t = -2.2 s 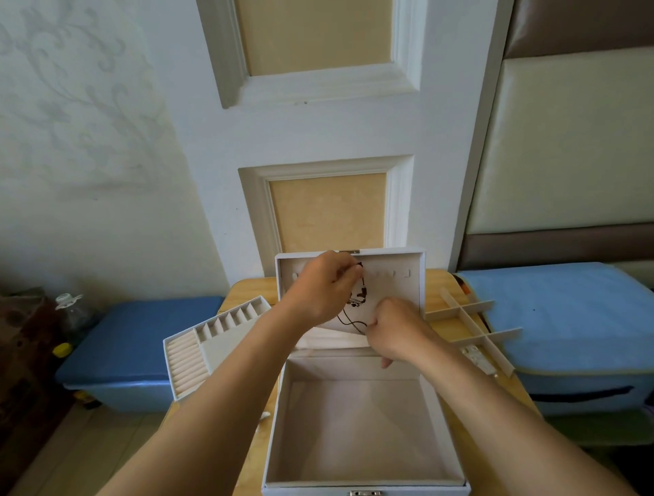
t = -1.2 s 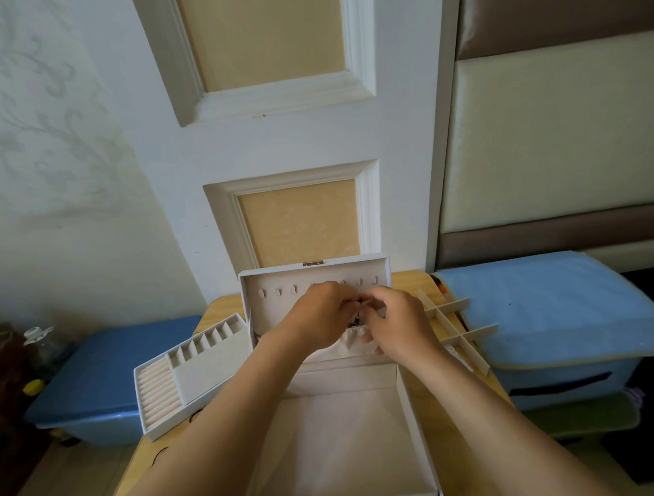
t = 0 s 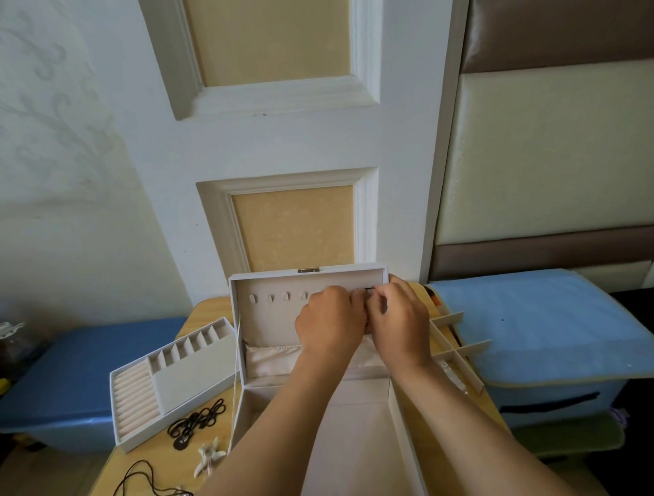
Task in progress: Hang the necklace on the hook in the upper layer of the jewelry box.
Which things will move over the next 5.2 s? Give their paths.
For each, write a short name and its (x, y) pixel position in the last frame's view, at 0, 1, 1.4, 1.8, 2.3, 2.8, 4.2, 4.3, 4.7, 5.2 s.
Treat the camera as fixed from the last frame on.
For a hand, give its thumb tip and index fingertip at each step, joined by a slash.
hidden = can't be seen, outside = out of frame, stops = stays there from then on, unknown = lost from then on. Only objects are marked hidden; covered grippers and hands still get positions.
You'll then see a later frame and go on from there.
black cord necklace with small metal charms: (369, 292) (370, 313) (369, 316) (368, 318) (370, 317) (370, 320) (362, 317) (360, 316) (363, 318) (368, 315)
left hand: (353, 285)/(346, 317) (351, 290)/(346, 313) (357, 286)/(350, 310) (353, 291)/(351, 311) (356, 290)/(351, 311) (353, 289)/(349, 317) (353, 344)/(354, 357) (347, 339)/(346, 349) (345, 344)/(350, 328) (355, 345)/(358, 339)
right hand: (376, 292)/(376, 302) (378, 294)/(380, 305) (377, 291)/(377, 297) (379, 292)/(377, 291) (373, 291)/(375, 287) (379, 297)/(377, 298) (377, 358)/(365, 345) (381, 354)/(366, 344) stops

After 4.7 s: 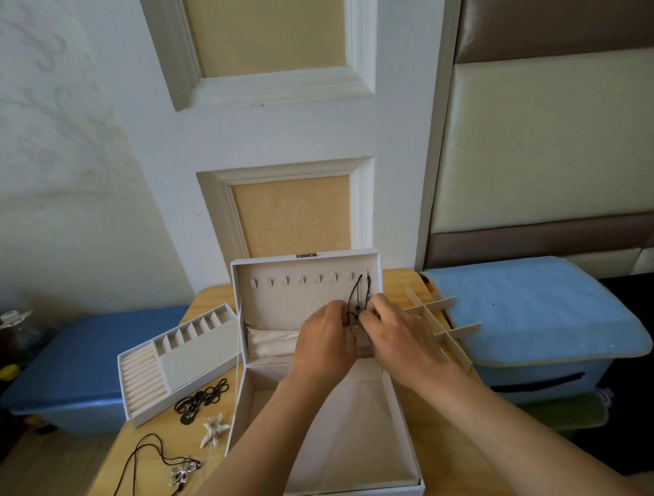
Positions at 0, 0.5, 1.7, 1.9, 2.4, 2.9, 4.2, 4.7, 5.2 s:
white starfish pendant necklace: (214, 431) (214, 431) (214, 431) (214, 431) (214, 431) (207, 434) (243, 383) (253, 375) (248, 372)
left hand: (341, 325)/(346, 311) (351, 327)/(354, 321) (283, 370)/(289, 368) (243, 387)/(247, 392) (157, 422)/(171, 418) (153, 427)/(169, 411) (232, 394)/(235, 380) (260, 391)/(257, 372) (251, 382)/(254, 378)
right hand: (375, 333)/(367, 323) (371, 334)/(364, 324) (305, 375)/(303, 377) (263, 388)/(265, 391) (204, 391)/(202, 398) (213, 431)/(196, 425) (252, 391)/(241, 379) (257, 377)/(255, 372) (255, 356)/(249, 355)

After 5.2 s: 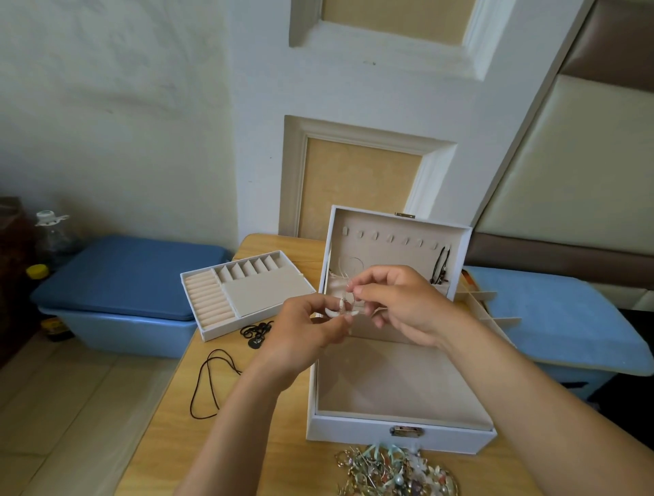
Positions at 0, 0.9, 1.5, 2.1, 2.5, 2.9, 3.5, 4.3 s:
white starfish pendant necklace: (344, 308) (357, 316) (356, 307) (352, 304) (374, 277) (416, 260) (431, 266) (418, 252)
left hand: (351, 316)/(352, 314) (364, 329)/(366, 321) (363, 318)/(362, 315) (355, 313)/(351, 300) (369, 290)/(368, 285) (402, 272)/(400, 267) (409, 281)/(407, 278) (409, 260)/(403, 269)
right hand: (354, 294)/(348, 292) (358, 264)/(357, 257) (365, 253)/(358, 241) (373, 253)/(368, 246) (398, 231)/(393, 228) (444, 230)/(441, 228) (450, 240)/(453, 234) (425, 247)/(427, 246)

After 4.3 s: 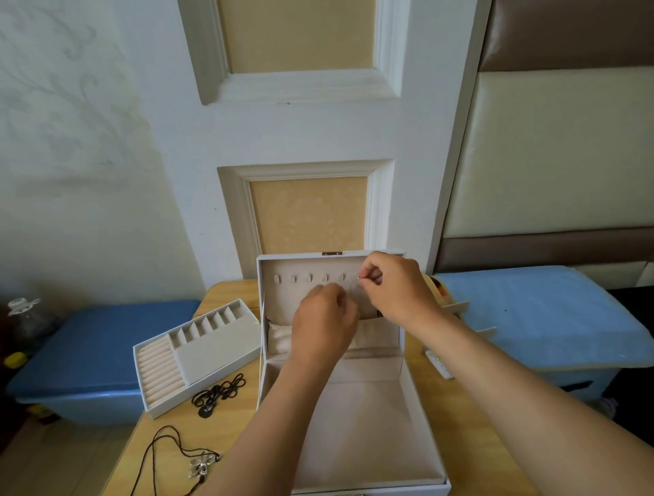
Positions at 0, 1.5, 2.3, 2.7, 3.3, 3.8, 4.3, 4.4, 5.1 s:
left hand: (347, 297)/(344, 306) (344, 273)/(347, 296) (344, 277)/(345, 300) (344, 319)/(346, 318) (344, 327)/(349, 328) (342, 322)/(351, 319) (307, 336)/(316, 327) (283, 346)/(293, 339) (153, 420)/(170, 405)
right hand: (362, 280)/(361, 279) (364, 267)/(366, 276) (362, 276)/(361, 291) (374, 309)/(360, 309) (375, 327)/(364, 322) (370, 324)/(362, 322) (357, 319)/(351, 320) (333, 327)/(328, 329) (203, 425)/(194, 424)

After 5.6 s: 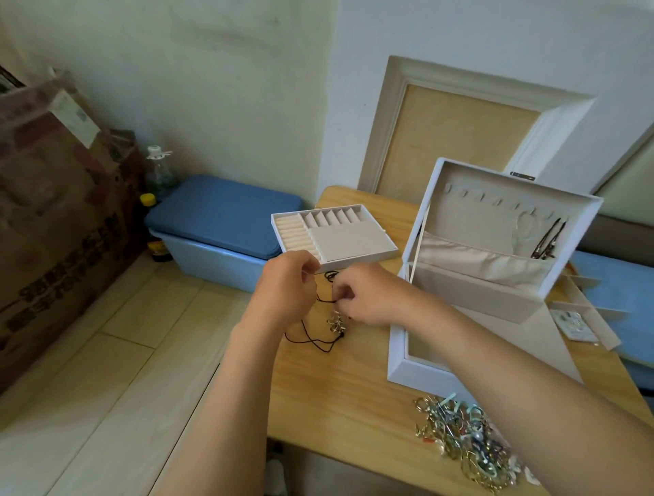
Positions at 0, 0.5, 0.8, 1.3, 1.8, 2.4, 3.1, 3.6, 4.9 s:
black cord necklace with flower pendant: (329, 322) (367, 280) (408, 282) (430, 271) (431, 279) (421, 281) (413, 281) (404, 276) (436, 268)
left hand: (303, 273)/(316, 265) (348, 279)/(354, 283) (364, 270)/(370, 266) (437, 284)/(427, 271) (418, 290)/(427, 266) (424, 274)/(426, 276) (418, 262)/(423, 271) (398, 252)/(407, 259) (431, 220)/(430, 226)
right hand: (339, 304)/(336, 307) (377, 253)/(374, 257) (403, 252)/(407, 253) (421, 258)/(428, 254) (436, 235)/(445, 239) (434, 233)/(443, 238) (432, 240)/(431, 240) (422, 248)/(417, 250) (444, 230)/(443, 217)

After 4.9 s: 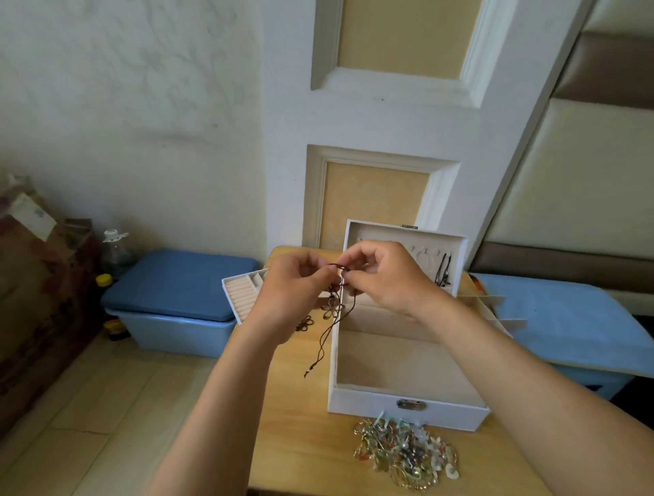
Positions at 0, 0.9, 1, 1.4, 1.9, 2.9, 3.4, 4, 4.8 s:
black cord necklace with flower pendant: (335, 306) (416, 279) (415, 282) (405, 273) (406, 256) (387, 212) (385, 212) (364, 251) (383, 255)
left hand: (332, 270)/(331, 275) (411, 247)/(407, 250) (410, 249)/(405, 251) (410, 242)/(404, 245) (359, 286)/(369, 271) (355, 300)/(367, 284) (351, 299)/(363, 285) (351, 297)/(370, 281) (353, 273)/(358, 272)
right hand: (345, 276)/(338, 267) (424, 236)/(423, 232) (421, 238)/(416, 233) (412, 235)/(405, 229) (415, 212)/(413, 216) (401, 165)/(396, 168) (395, 166)/(390, 168) (370, 220)/(365, 227) (393, 231)/(390, 237)

